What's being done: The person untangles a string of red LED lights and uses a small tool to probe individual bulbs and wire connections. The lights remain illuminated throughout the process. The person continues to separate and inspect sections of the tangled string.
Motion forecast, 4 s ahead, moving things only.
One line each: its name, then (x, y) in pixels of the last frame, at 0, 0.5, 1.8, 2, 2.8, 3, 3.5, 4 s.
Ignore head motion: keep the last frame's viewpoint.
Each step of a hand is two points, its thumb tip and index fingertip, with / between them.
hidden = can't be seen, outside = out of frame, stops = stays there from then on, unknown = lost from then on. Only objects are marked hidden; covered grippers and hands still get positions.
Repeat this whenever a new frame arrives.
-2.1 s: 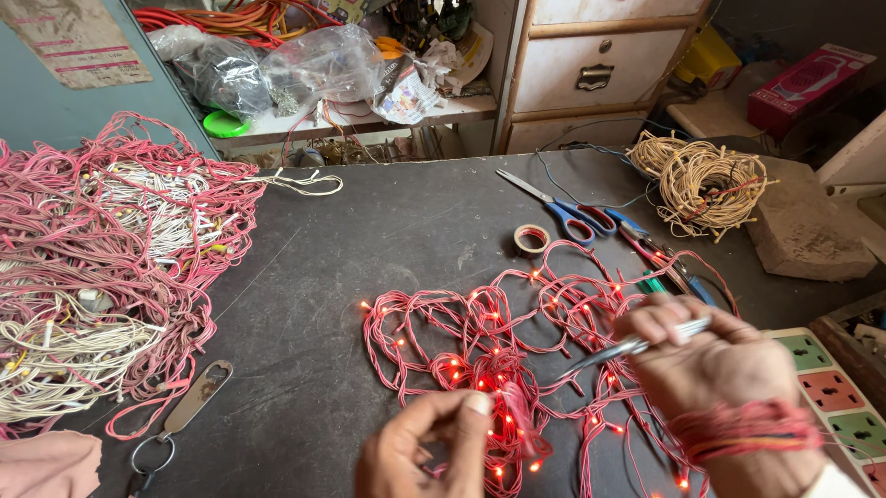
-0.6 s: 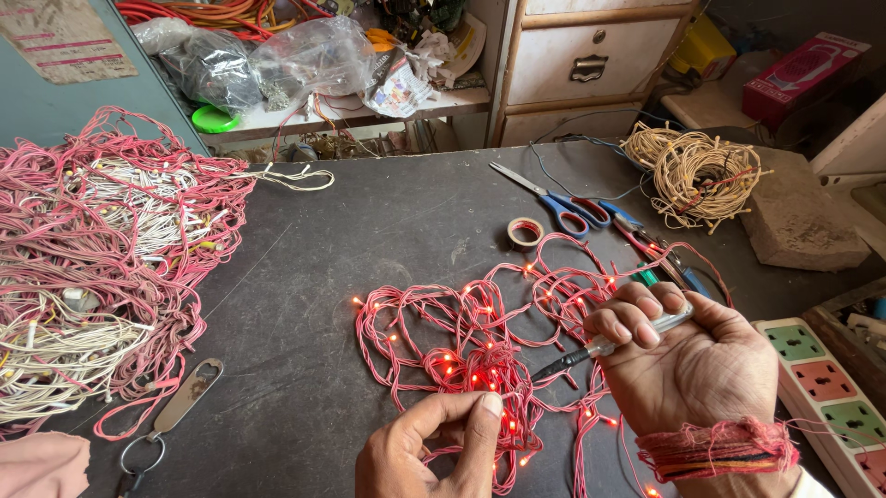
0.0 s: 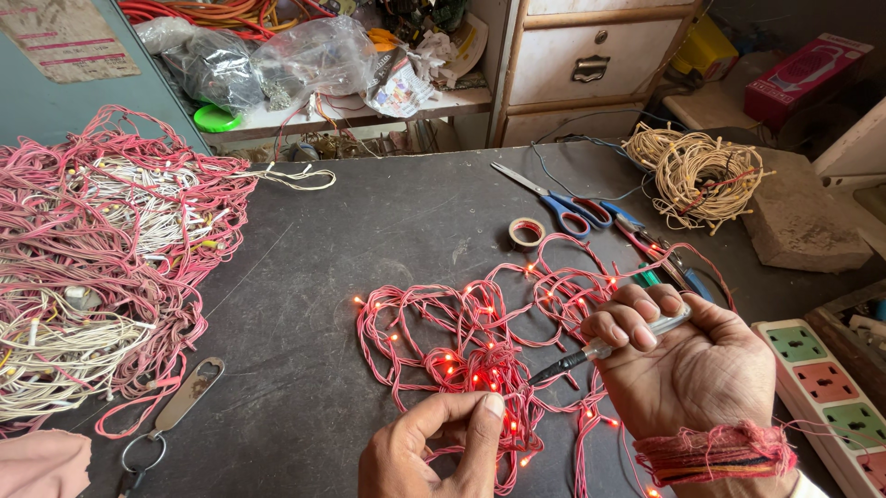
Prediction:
clear-handled tester screwdriver: (604, 346) (599, 348) (602, 348) (628, 338) (532, 436) (525, 444) (513, 454) (557, 385)
left hand: (496, 408)/(491, 412) (495, 410)/(493, 414) (505, 406)/(497, 404) (487, 401)/(480, 399) (398, 420)/(388, 408) (397, 440)/(380, 399) (396, 437)/(371, 370) (323, 449)/(327, 425)
right hand: (693, 298)/(681, 307) (693, 295)/(679, 308) (680, 300)/(675, 308) (708, 283)/(707, 296) (461, 438)/(457, 416) (459, 440)/(453, 413) (446, 445)/(443, 418) (488, 385)/(475, 363)

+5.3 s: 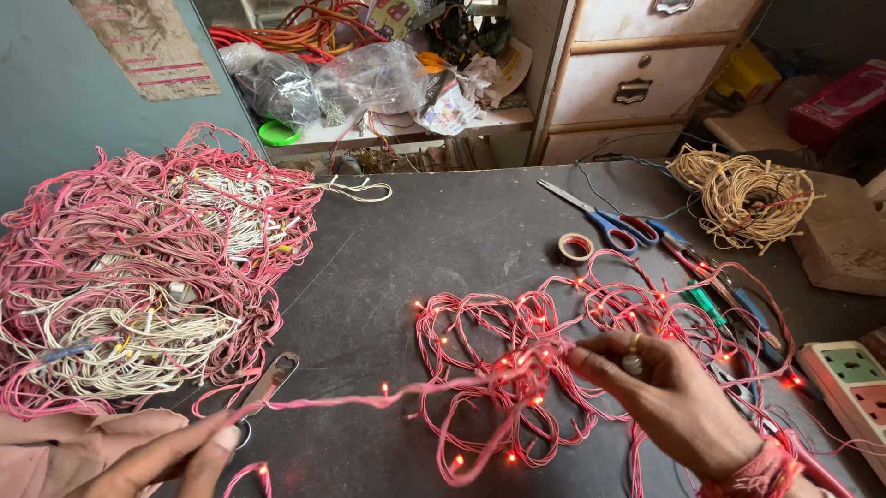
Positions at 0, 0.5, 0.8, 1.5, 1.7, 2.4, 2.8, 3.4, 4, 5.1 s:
red LED light string: (540, 357) (563, 353) (570, 353) (560, 360) (553, 364) (553, 362) (558, 357) (554, 353) (556, 354) (546, 365)
clear-handled tester screwdriver: (631, 365) (621, 372) (619, 366) (626, 394) (637, 383) (630, 431) (626, 406) (633, 392) (691, 346) (524, 487)
left hand: (226, 423)/(216, 398) (487, 442)/(466, 389) (482, 428)/(474, 410) (483, 405)/(486, 383) (485, 408)/(487, 386) (485, 412)/(490, 390) (488, 406)/(484, 388) (475, 390)/(471, 377) (300, 379)/(294, 368) (246, 403)/(248, 377)
right hand: (576, 362)/(567, 358) (565, 365)/(563, 380) (567, 361)/(572, 381) (576, 397)/(584, 407) (595, 381)/(587, 387) (600, 380)/(567, 361) (552, 405)/(542, 396) (569, 391)/(556, 375) (631, 337)/(640, 348) (476, 494)/(481, 466)

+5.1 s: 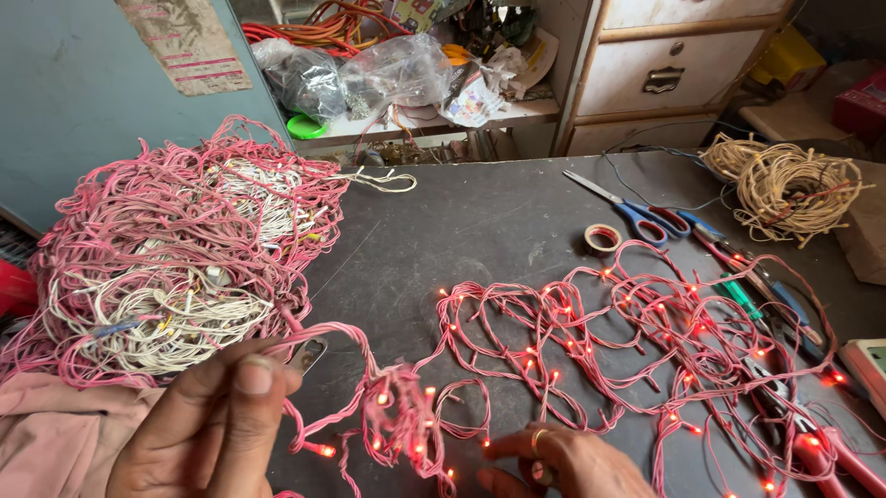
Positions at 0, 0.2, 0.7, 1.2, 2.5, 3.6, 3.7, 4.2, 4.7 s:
red LED light string: (568, 349) (559, 349) (566, 340) (547, 330) (543, 339) (534, 339) (501, 330) (512, 332) (530, 335)
clear-handled tester screwdriver: (543, 473) (596, 476) (506, 399) (770, 337) (630, 424) (471, 404) (528, 341) (554, 347) (478, 398)
left hand: (272, 375)/(274, 352) (262, 380)/(262, 359) (152, 397)/(164, 384) (197, 401)/(202, 393) (213, 415)/(207, 404) (181, 401)/(172, 396) (158, 407)/(155, 404) (198, 421)/(198, 408) (149, 407)/(156, 396)
right hand: (494, 477)/(499, 451) (495, 467)/(489, 436) (445, 428)/(421, 423) (695, 321)/(698, 311) (520, 431)/(517, 410) (438, 409)/(442, 390) (483, 356)/(478, 355) (498, 352)/(508, 352) (442, 388)/(437, 365)

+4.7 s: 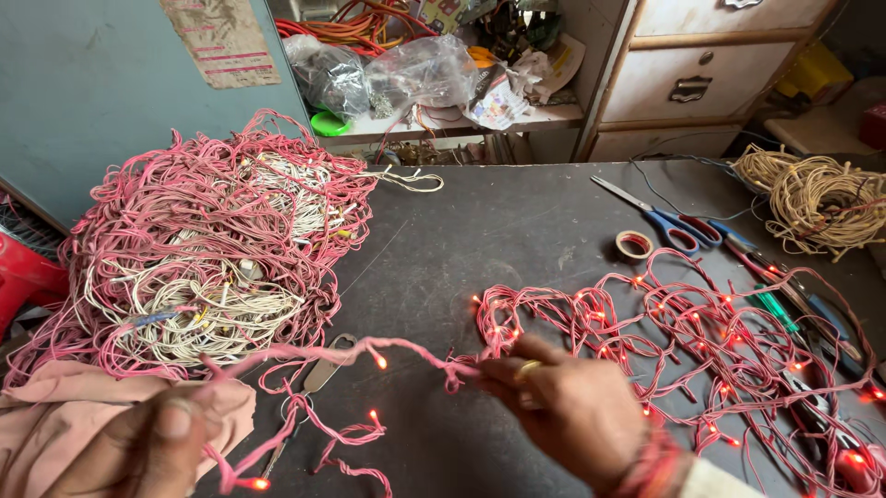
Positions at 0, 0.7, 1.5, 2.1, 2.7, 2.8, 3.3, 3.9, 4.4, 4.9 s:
red LED light string: (588, 339) (622, 351) (648, 349) (625, 336) (617, 354) (615, 350) (615, 347) (616, 344) (611, 342) (626, 343)
clear-handled tester screwdriver: (532, 400) (722, 417) (617, 427) (662, 365) (645, 396) (640, 400) (650, 391) (656, 395) (673, 388) (663, 398)
left hand: (211, 393)/(215, 382) (545, 401)/(518, 346) (555, 377)/(545, 347) (461, 374)/(449, 336) (552, 392)/(552, 375) (540, 386)/(536, 372) (544, 395)/(541, 359) (560, 399)/(547, 394) (566, 410)/(554, 404) (566, 410)/(560, 389)
right hand: (496, 388)/(489, 364) (636, 404)/(624, 391) (565, 430)/(560, 403) (605, 367)/(592, 364) (586, 395)/(568, 398) (578, 413)/(566, 406) (593, 394)/(583, 387) (587, 403)/(589, 386) (609, 397)/(591, 355) (597, 395)/(587, 383)

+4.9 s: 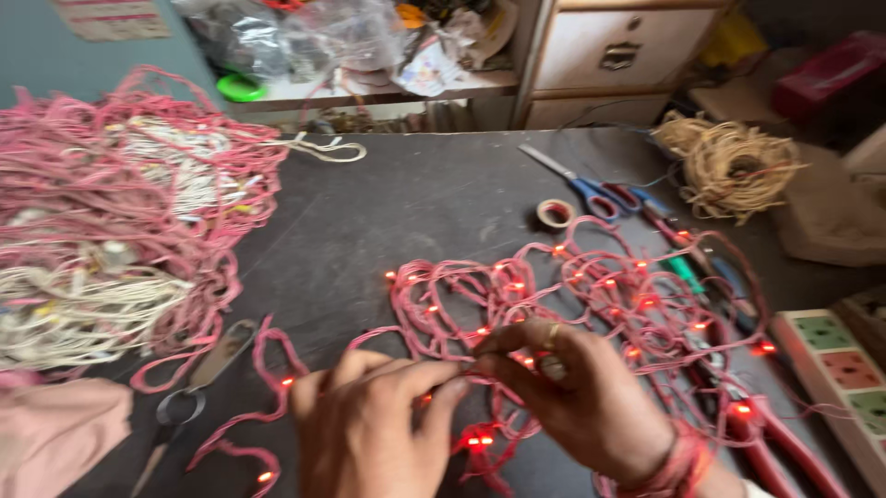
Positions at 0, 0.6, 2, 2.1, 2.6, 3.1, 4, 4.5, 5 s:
red LED light string: (521, 313) (517, 313) (519, 304) (521, 304) (521, 305) (520, 304) (520, 313) (514, 316) (505, 321)
clear-handled tester screwdriver: (554, 368) (554, 373) (565, 359) (568, 359) (564, 355) (569, 348) (558, 373) (577, 369) (645, 314)
left hand: (462, 387)/(456, 366) (451, 379)/(446, 350) (450, 354)/(447, 334) (449, 353)/(444, 328) (456, 355)/(452, 341) (455, 357)/(447, 347) (424, 347)/(415, 348) (277, 325)/(269, 325) (100, 395)/(94, 396)
right hand: (489, 370)/(480, 358) (486, 375)/(479, 360) (496, 360)/(486, 350) (500, 359)/(492, 348) (496, 358)/(485, 354) (508, 363)/(508, 366) (520, 402)/(490, 360) (515, 384)/(509, 367) (588, 315)/(598, 307)

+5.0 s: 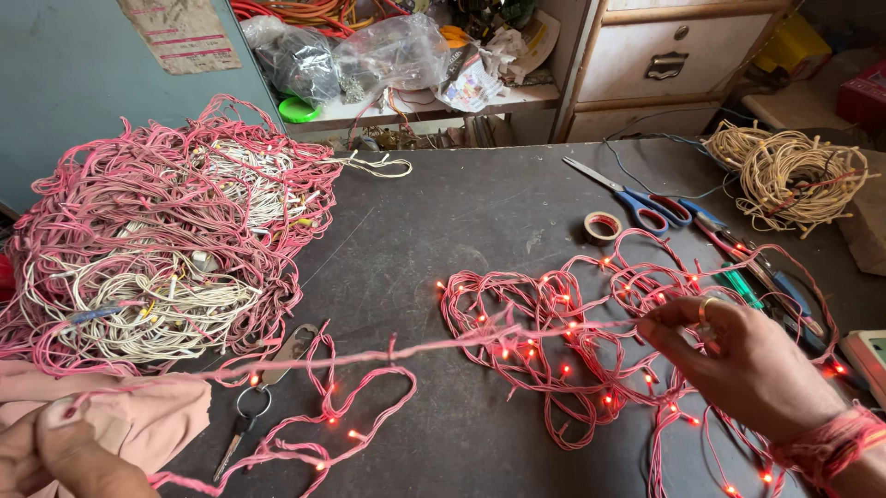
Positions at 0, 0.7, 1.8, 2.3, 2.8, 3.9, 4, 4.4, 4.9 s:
red LED light string: (561, 335) (566, 338) (571, 332) (571, 331) (579, 323) (575, 336) stops
clear-handled tester screwdriver: (706, 333) (552, 449) (610, 414) (637, 397) (625, 397) (653, 381) (660, 377) (659, 388) (673, 387)
left hand: (197, 388)/(192, 388) (306, 371)/(319, 361) (502, 396)/(496, 350) (500, 405)/(503, 388) (518, 407)/(521, 388) (263, 381)/(239, 373) (229, 396)/(207, 387) (235, 381)/(219, 360) (404, 409)/(383, 405)
right hand: (645, 332)/(655, 325) (503, 446)/(491, 396) (555, 397)/(545, 372) (575, 407)/(594, 408) (575, 406)/(548, 352) (595, 375)/(589, 359) (598, 374)/(591, 360) (589, 385)/(580, 364) (601, 391)/(589, 371)

